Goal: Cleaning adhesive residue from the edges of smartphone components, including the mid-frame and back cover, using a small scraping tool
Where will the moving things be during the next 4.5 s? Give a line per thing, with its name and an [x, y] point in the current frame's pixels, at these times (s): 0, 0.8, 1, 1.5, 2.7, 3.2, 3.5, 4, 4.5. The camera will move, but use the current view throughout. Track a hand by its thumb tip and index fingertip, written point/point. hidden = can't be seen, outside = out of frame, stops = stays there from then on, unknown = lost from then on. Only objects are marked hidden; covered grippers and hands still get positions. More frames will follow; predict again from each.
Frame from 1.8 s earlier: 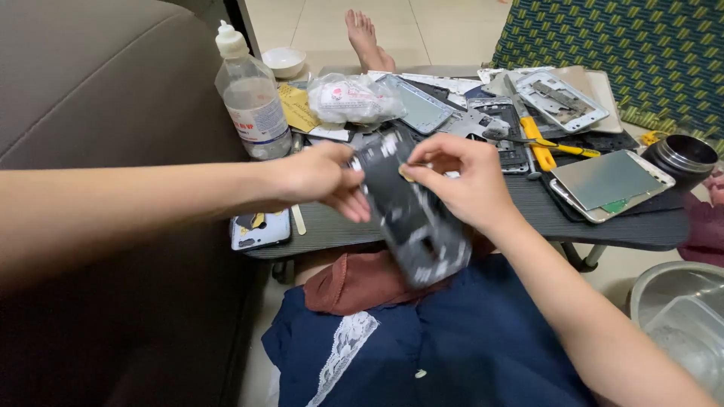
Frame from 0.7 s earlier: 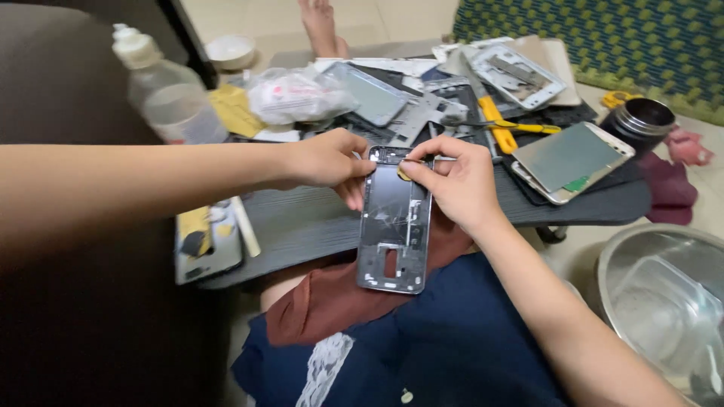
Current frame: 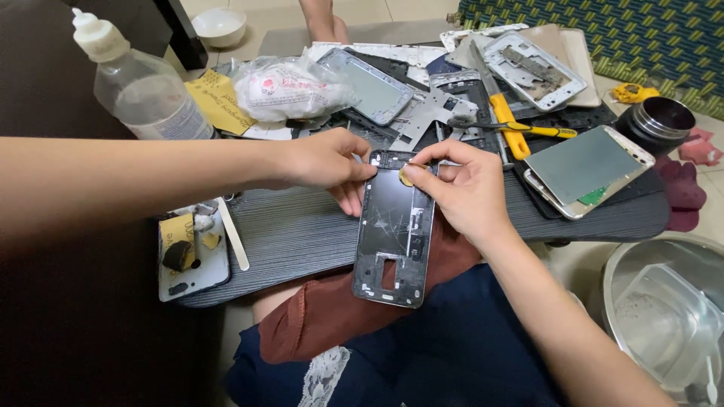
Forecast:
black smartphone mid-frame: [397, 228] [394, 223] [401, 204] [352, 230] [345, 189] [358, 219] [364, 228] [365, 224] [367, 238]
small yellow sandpaper scrap: [406, 176] [435, 165] [452, 154] [365, 231] [378, 204] [363, 217] [373, 208] [373, 211] [387, 195]
left hand: [369, 167]/[367, 182] [395, 231]/[396, 189] [399, 252]/[387, 177] [331, 212]/[325, 193] [305, 184]/[323, 185] [317, 188]/[339, 193] [332, 195]/[351, 196] [330, 193]/[348, 198] [341, 200]/[360, 200]
right hand: [406, 172]/[413, 159] [431, 162]/[445, 157] [452, 144]/[467, 147] [363, 229]/[371, 210] [373, 200]/[380, 193] [360, 215]/[370, 202] [369, 204]/[379, 191] [359, 215]/[377, 168] [372, 196]/[386, 168]

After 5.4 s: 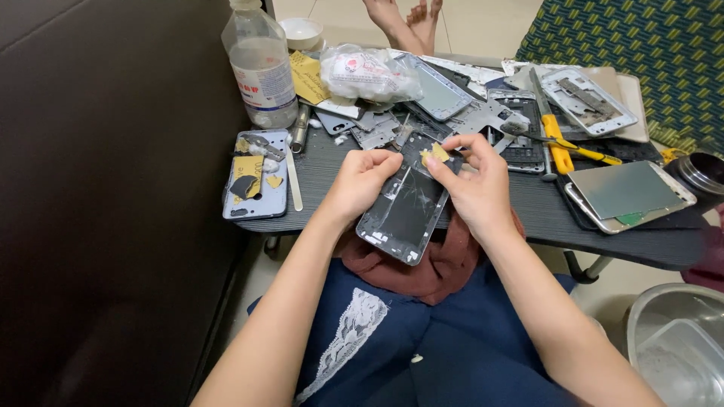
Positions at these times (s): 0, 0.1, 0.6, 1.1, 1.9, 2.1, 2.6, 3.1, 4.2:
black smartphone mid-frame: [409, 199] [409, 201] [407, 211] [407, 206] [432, 174] [432, 177] [423, 183] [423, 189] [431, 126]
small yellow sandpaper scrap: [436, 154] [434, 156] [430, 166] [429, 168] [471, 153] [466, 153] [463, 159] [469, 153] [479, 147]
left hand: [395, 160]/[406, 163] [394, 161]/[408, 163] [402, 170]/[413, 174] [399, 169]/[409, 171] [406, 157]/[412, 152] [395, 156]/[402, 148] [400, 162]/[396, 159] [405, 168]/[401, 161] [405, 136]/[412, 130]
right hand: [429, 155]/[445, 138] [428, 158]/[444, 144] [426, 163]/[439, 159] [424, 168]/[437, 166] [467, 152]/[477, 160] [457, 157]/[469, 162] [467, 155]/[479, 160] [472, 148]/[480, 154] [479, 141]/[489, 149]

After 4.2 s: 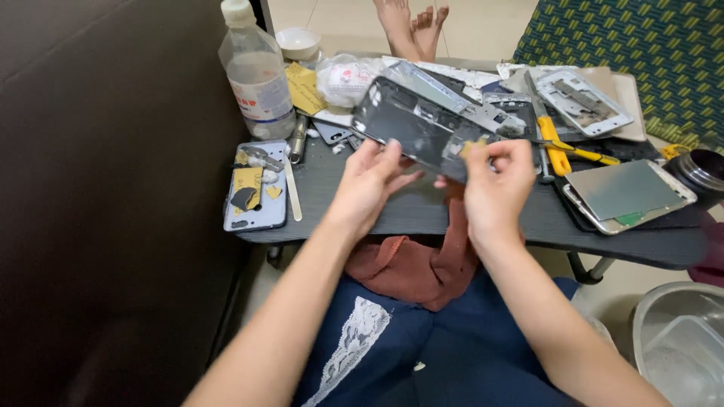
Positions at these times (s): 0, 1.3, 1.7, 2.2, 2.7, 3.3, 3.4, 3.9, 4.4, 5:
black smartphone mid-frame: [422, 130] [414, 178] [418, 193] [421, 202] [417, 202] [417, 207] [411, 193] [417, 212] [412, 200] [412, 198]
small yellow sandpaper scrap: [471, 148] [429, 154] [426, 160] [431, 144] [450, 148] [450, 150] [451, 147] [445, 150] [453, 147] [448, 143]
left hand: [397, 141]/[403, 134] [399, 148]/[402, 147] [408, 153]/[419, 163] [424, 171]/[425, 169] [418, 171]/[419, 169] [423, 175]/[419, 171] [413, 165]/[412, 160] [426, 184]/[426, 183] [413, 168]/[414, 170] [413, 170]/[413, 170]
right hand: [470, 142]/[480, 150] [432, 156]/[435, 168] [432, 164]/[443, 165] [441, 136]/[451, 143] [462, 139]/[470, 149] [456, 139]/[466, 148] [452, 142]/[462, 147] [445, 142]/[457, 147] [462, 140]/[468, 147] [449, 143]/[457, 148]

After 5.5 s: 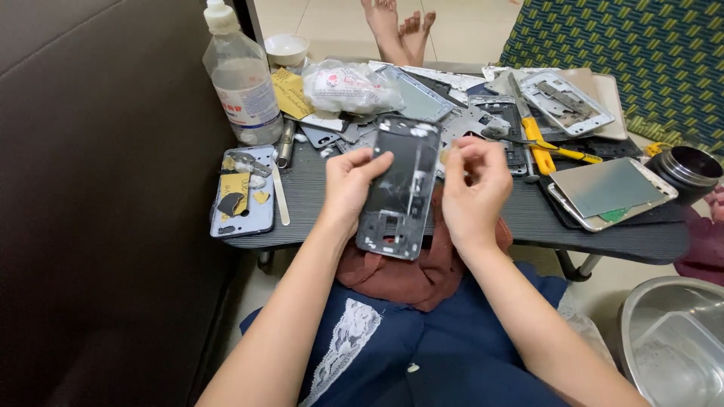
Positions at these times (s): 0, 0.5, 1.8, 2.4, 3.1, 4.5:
black smartphone mid-frame: [399, 187] [392, 184] [415, 167] [391, 195] [390, 199] [369, 199]
small yellow sandpaper scrap: [446, 156] [410, 168] [422, 165] [402, 183] [405, 180] [401, 189]
left hand: [390, 157]/[388, 160] [383, 147]/[382, 156] [400, 183]/[398, 182] [347, 210]/[353, 204] [345, 212]/[347, 208] [303, 202]/[312, 201]
right hand: [456, 150]/[458, 157] [415, 157]/[425, 160] [425, 166]/[435, 164] [405, 179]/[419, 175] [406, 176]/[416, 171] [400, 187]/[409, 181]

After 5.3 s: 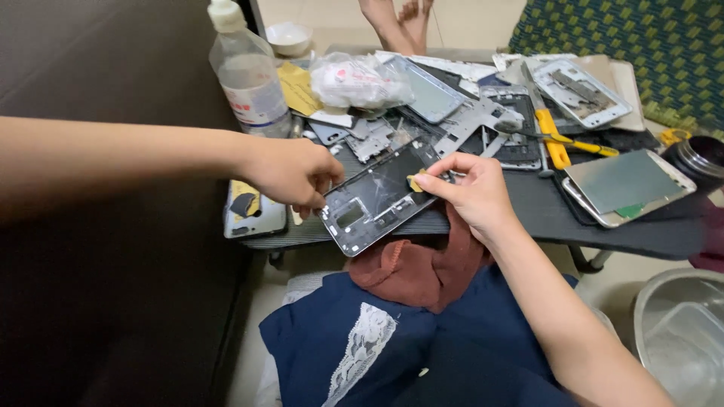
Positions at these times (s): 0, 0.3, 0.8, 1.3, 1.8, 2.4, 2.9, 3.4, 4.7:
black smartphone mid-frame: [381, 197] [384, 196] [423, 170] [411, 156] [382, 159] [386, 164] [407, 201] [404, 200] [408, 211]
small yellow sandpaper scrap: [415, 182] [417, 184] [464, 153] [458, 159] [410, 201] [410, 199] [429, 173] [444, 154] [445, 159]
left hand: [319, 202]/[325, 202] [319, 202]/[326, 199] [390, 175]/[380, 171] [365, 133]/[350, 143] [375, 155]/[366, 157] [371, 161]/[366, 158] [421, 195]/[396, 174] [409, 184]/[402, 185] [406, 194]/[401, 185]
right hand: [413, 182]/[423, 174] [414, 183]/[425, 173] [469, 149]/[479, 152] [461, 154]/[473, 157] [410, 201]/[417, 188] [415, 196]/[422, 187] [427, 169]/[438, 162] [449, 157]/[455, 159] [450, 159]/[458, 157]

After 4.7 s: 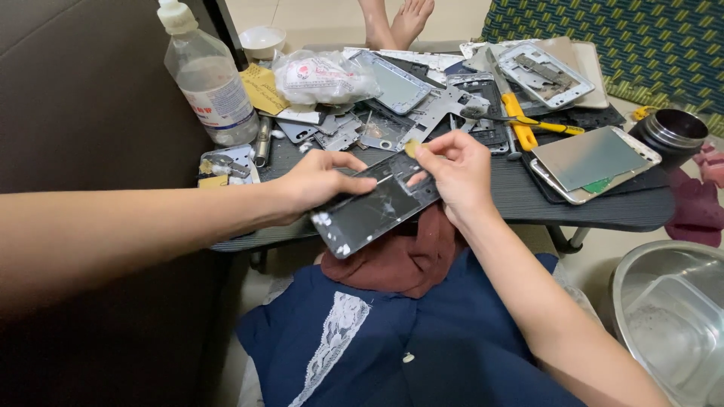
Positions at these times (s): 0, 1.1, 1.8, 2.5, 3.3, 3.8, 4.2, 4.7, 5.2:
black smartphone mid-frame: [379, 202] [385, 172] [380, 176] [375, 185] [376, 186] [375, 187] [375, 187] [376, 186] [383, 175]
small yellow sandpaper scrap: [412, 148] [403, 164] [399, 159] [393, 177] [394, 170] [395, 175] [393, 180] [395, 175] [404, 165]
left hand: [374, 185]/[370, 178] [353, 154]/[347, 158] [367, 178]/[364, 177] [366, 190]/[359, 191] [367, 191]/[360, 190] [367, 191]/[361, 191] [367, 192]/[360, 192] [367, 192]/[360, 189] [304, 174]/[309, 176]
right hand: [416, 148]/[424, 146] [405, 163]/[416, 159] [401, 158]/[412, 156] [394, 177]/[401, 170] [396, 173]/[404, 167] [394, 176]/[406, 169] [395, 180]/[403, 173] [396, 178]/[404, 172] [404, 168]/[414, 164]

